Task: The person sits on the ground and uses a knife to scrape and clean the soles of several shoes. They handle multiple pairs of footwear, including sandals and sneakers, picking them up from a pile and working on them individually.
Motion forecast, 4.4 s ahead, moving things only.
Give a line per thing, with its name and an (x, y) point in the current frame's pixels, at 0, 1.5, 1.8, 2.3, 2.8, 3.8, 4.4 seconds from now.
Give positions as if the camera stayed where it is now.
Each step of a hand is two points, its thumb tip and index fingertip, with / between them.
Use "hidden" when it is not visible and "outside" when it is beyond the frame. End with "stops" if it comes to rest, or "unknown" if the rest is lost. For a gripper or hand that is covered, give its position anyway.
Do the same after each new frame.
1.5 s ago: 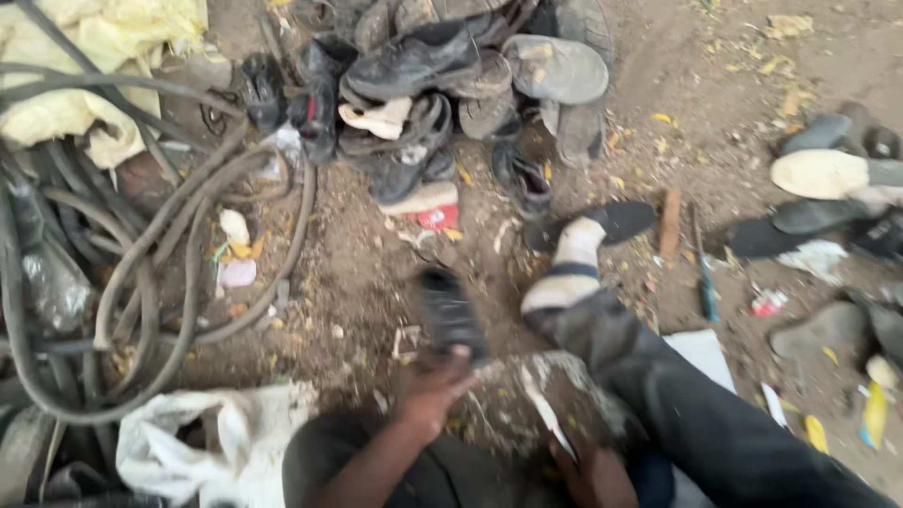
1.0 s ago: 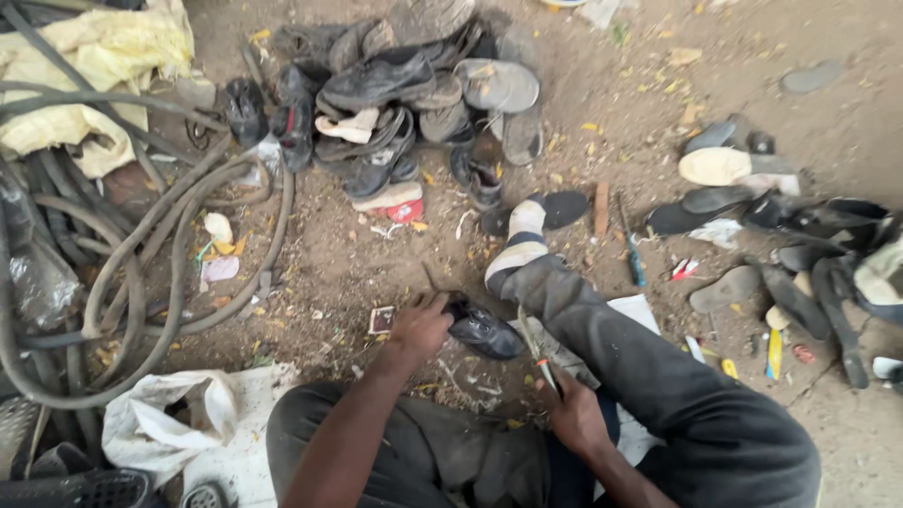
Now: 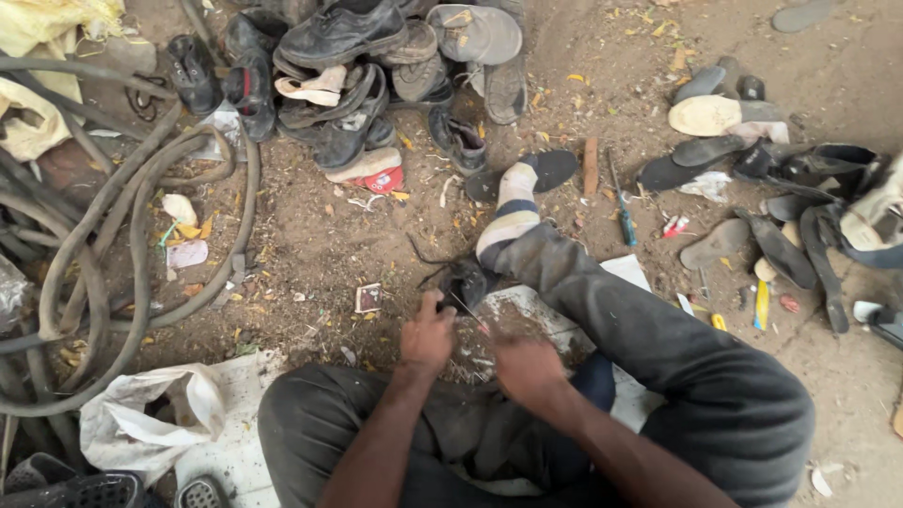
knife with orange-banded handle: (480, 323) (480, 357) (503, 361) (502, 367) (523, 410) (514, 369) (501, 331)
black lace-up shoe: (463, 286) (471, 299) (484, 300) (492, 306) (509, 320) (512, 315) (458, 310)
left hand: (452, 320)/(451, 312) (464, 329)/(458, 324) (495, 346)/(490, 339) (510, 342)/(504, 336) (518, 321)/(520, 318) (500, 335)/(508, 324) (482, 301)/(476, 300)
right hand: (501, 358)/(488, 322) (480, 379)/(481, 380) (496, 367)/(501, 365) (498, 379)/(498, 375) (519, 429)/(513, 421) (511, 387)/(509, 390) (507, 350)/(511, 347)

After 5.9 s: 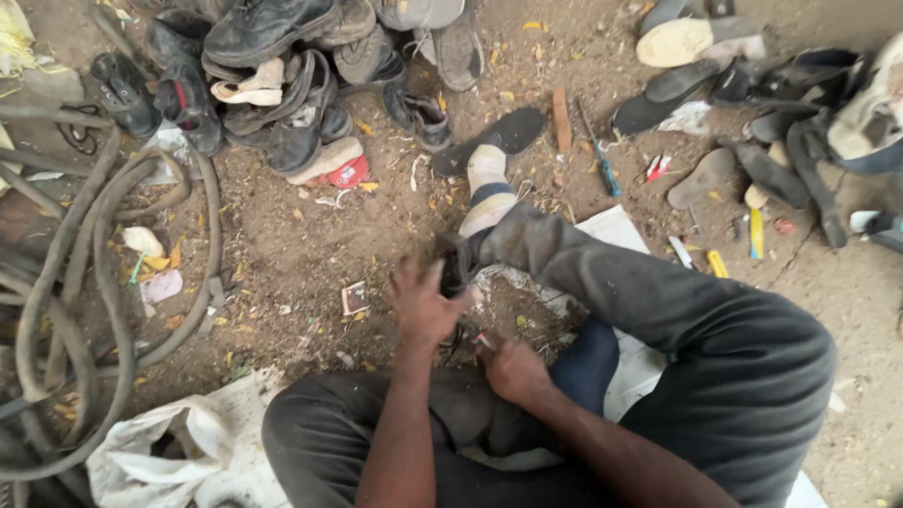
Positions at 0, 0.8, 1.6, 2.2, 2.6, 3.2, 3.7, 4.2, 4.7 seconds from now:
knife with orange-banded handle: (481, 337) (492, 345) (487, 382) (487, 339) (493, 281) hidden hidden hidden (522, 330)
black lace-up shoe: (451, 275) (460, 290) (466, 294) (463, 301) (473, 302) (466, 313) (462, 318) (414, 328) (731, 61)
left hand: (468, 286)/(432, 255) (468, 281)/(439, 263) (458, 280)/(439, 266) (436, 285)/(431, 282) (464, 274)/(441, 243) (458, 281)/(444, 273) (453, 286)/(443, 281) (395, 307)/(390, 296) (481, 251)/(461, 240)
right hand: (479, 354)/(486, 346) (499, 376)/(498, 368) (487, 396)/(490, 376) (491, 356)/(503, 350) (505, 312)/(504, 291) (469, 278)/(469, 264) (478, 311)/(478, 304) (522, 392)/(526, 384) (528, 349)/(530, 324)

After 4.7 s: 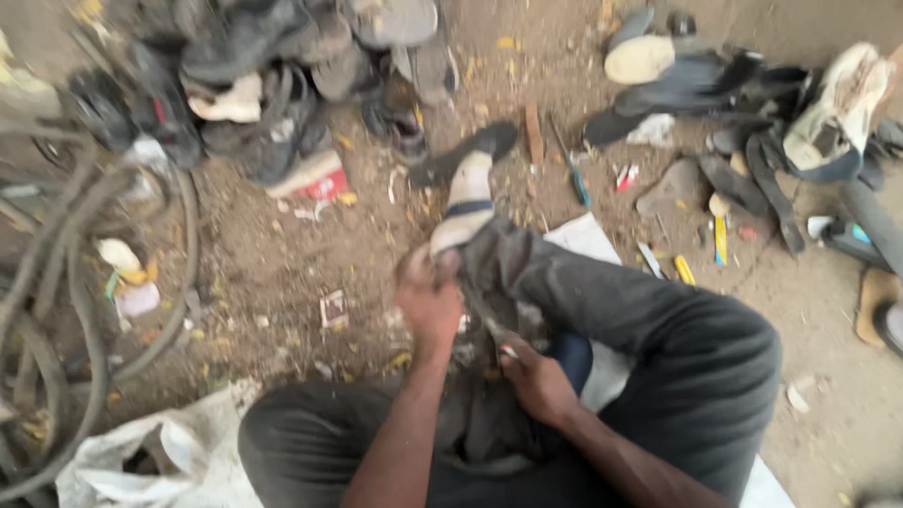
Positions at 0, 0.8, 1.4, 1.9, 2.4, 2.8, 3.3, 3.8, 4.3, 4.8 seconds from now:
knife with orange-banded handle: (499, 339) (477, 349) (472, 353) (479, 331) (449, 288) (447, 303) (445, 326) (432, 312) (441, 348) (439, 352)
small worn black shoe: (397, 127) (397, 127) (389, 278) (422, 270) (416, 269) (417, 273) (414, 273) (417, 276) (423, 283) (429, 292)
left hand: (457, 262)/(437, 251) (405, 246)/(399, 232) (398, 308)/(381, 289) (434, 294)/(419, 284) (425, 281)/(414, 277) (423, 285)/(412, 283) (416, 280)/(408, 275) (419, 279)/(413, 280) (423, 285)/(421, 285) (424, 295)/(424, 296)
right hand: (506, 358)/(507, 332) (482, 372)/(483, 357) (473, 372)/(476, 362) (483, 361)/(485, 336) (457, 308)/(457, 288) (461, 329)/(463, 310) (444, 323)/(447, 338) (440, 331)/(434, 333) (443, 362)/(441, 356) (440, 367)/(440, 365)

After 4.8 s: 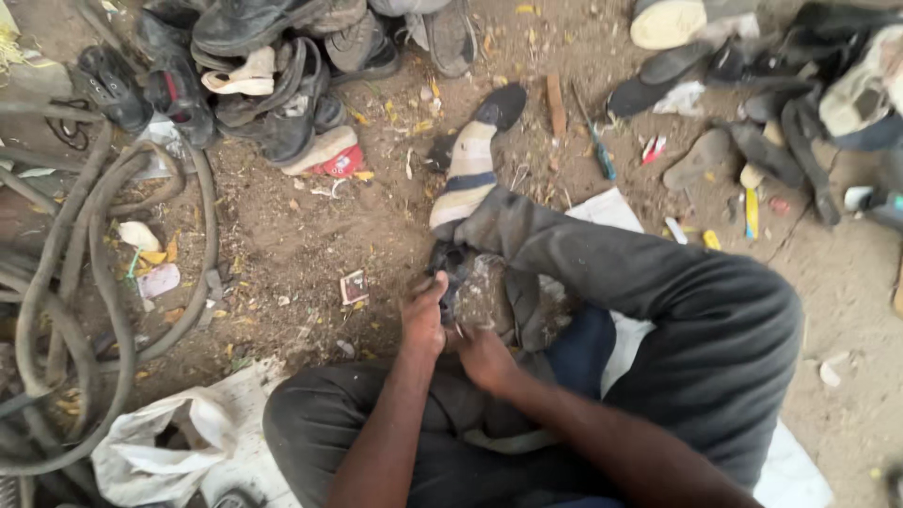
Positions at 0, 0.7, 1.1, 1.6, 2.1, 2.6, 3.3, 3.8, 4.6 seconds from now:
knife with orange-banded handle: (459, 332) (481, 337) (484, 334) (491, 328) (498, 288) (493, 307) (479, 302) (471, 285) hidden
small worn black shoe: (449, 271) (469, 284) (471, 285) (480, 278) (441, 256) (439, 268) (425, 280) (419, 270) (425, 264)
left hand: (442, 275)/(442, 276) (483, 298)/(470, 299) (473, 291)/(469, 296) (483, 314)/(486, 292) (484, 271)/(473, 264) (478, 260)/(467, 261) (455, 264)/(444, 264) (444, 257)/(432, 261) (433, 260)/(426, 263)
right hand: (460, 346)/(460, 345) (479, 361)/(475, 354) (480, 357)/(485, 357) (481, 337)/(481, 342) (502, 301)/(502, 296) (495, 317)/(493, 312) (488, 326)/(488, 319) (472, 298)/(472, 292) (469, 334)/(468, 319)

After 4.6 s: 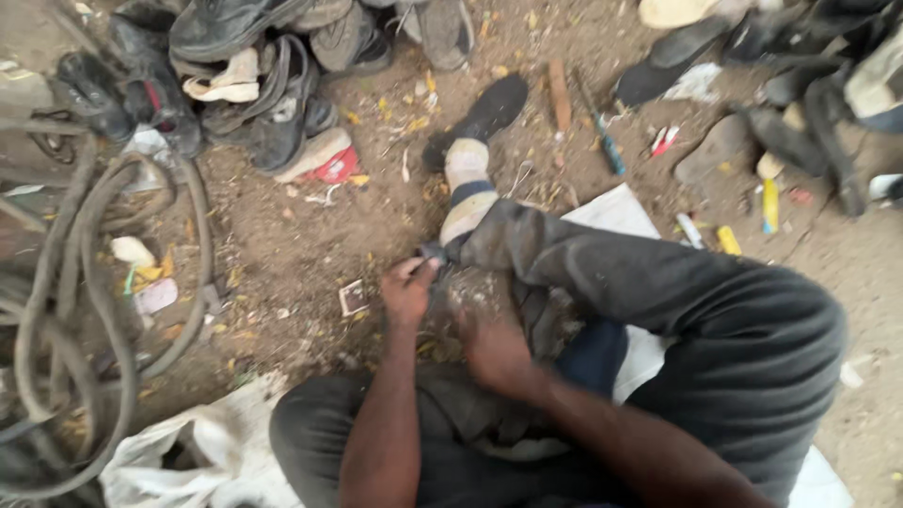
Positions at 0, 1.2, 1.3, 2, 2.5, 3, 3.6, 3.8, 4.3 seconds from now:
knife with orange-banded handle: hidden (476, 296) (475, 293) (463, 289) (471, 322) (472, 331) (459, 343) (466, 336) (444, 322)
small worn black shoe: (426, 264) (423, 244) (421, 246) (421, 272) (421, 277) (439, 275) (424, 271) (406, 270) (383, 268)
left hand: (434, 260)/(427, 263) (442, 266)/(422, 252) (439, 265)/(420, 252) (422, 261)/(420, 266) (416, 258)/(415, 253) (428, 259)/(427, 251) (391, 254)/(399, 251) (435, 266)/(396, 266) (407, 279)/(354, 267)
right hand: (473, 334)/(472, 318) (479, 309)/(483, 304) (479, 307)/(483, 300) (474, 307)/(474, 300) (471, 330)/(475, 328) (479, 353)/(483, 347) (465, 362)/(472, 354) (465, 356)/(467, 328) (460, 335)/(468, 334)

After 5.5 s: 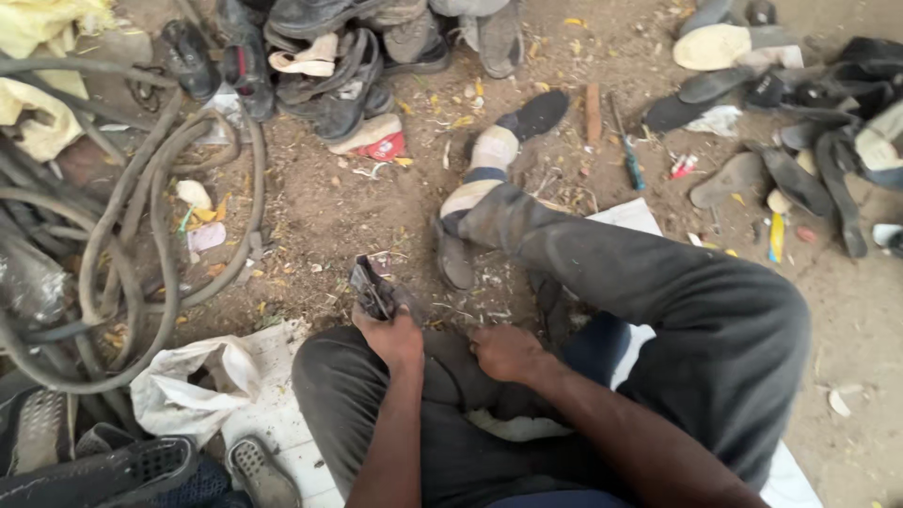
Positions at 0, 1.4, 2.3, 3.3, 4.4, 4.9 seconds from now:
small worn black shoe: (375, 291) (426, 234) (546, 107) outside outside hidden
flat black insole: (522, 124) (522, 124) hidden (618, 99) (787, 217) (787, 217)
flat brown sharpening stick: (593, 111) (593, 111) (593, 111) (589, 112) (742, 103) (742, 103)
dark grey shoe sole: (454, 258) (454, 258) (454, 258) (454, 258) (447, 253) (219, 361)
left hand: (406, 293)/(370, 283) (413, 264)/(384, 238) (536, 169)/(511, 115) (608, 138)/(591, 135) (440, 276)/(424, 285) (289, 358)/(274, 354)
right hand: (482, 353)/(482, 347) (464, 332)/(467, 334) (454, 342)/(453, 333) (466, 257)/(465, 247) (545, 293)/(551, 283) (527, 300)/(539, 302)

